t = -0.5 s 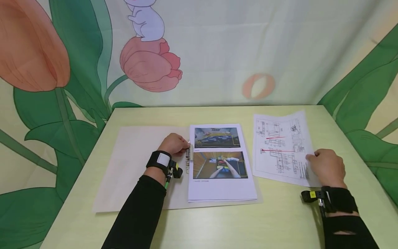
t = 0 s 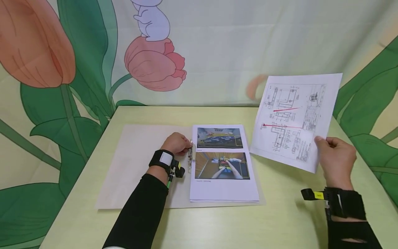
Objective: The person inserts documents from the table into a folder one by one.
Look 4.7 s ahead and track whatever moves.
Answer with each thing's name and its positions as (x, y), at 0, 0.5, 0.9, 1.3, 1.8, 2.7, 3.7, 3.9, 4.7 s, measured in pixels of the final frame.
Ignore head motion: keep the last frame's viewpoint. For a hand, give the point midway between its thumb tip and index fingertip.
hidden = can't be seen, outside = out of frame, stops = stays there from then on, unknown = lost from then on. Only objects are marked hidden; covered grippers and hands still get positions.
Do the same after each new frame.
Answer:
technical drawing sheet with red lines: (296, 121) (242, 140) (229, 152) (227, 155) stops
beige folder with metal clip: (185, 164) (185, 164) (185, 164) (185, 164) (185, 164) (188, 159) (189, 157) (190, 158) (195, 157)
left hand: (190, 146) (191, 143) (193, 143) (194, 143) (193, 144) (194, 138) (195, 154) stops
right hand: (312, 139) (265, 150) (253, 161) (249, 162) (251, 157) (232, 158) (232, 158) (232, 158) (236, 157)

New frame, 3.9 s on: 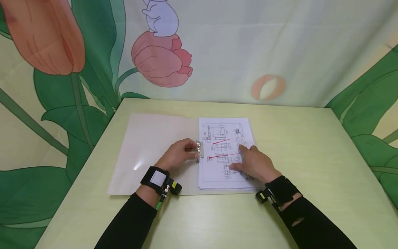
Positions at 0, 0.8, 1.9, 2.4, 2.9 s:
beige folder with metal clip: (193, 154) (197, 153) (214, 149) (212, 148) (225, 149)
left hand: (198, 152) (201, 151) (155, 131) (188, 134) (213, 154)
right hand: (234, 156) (238, 155) (273, 164) (253, 157) unknown

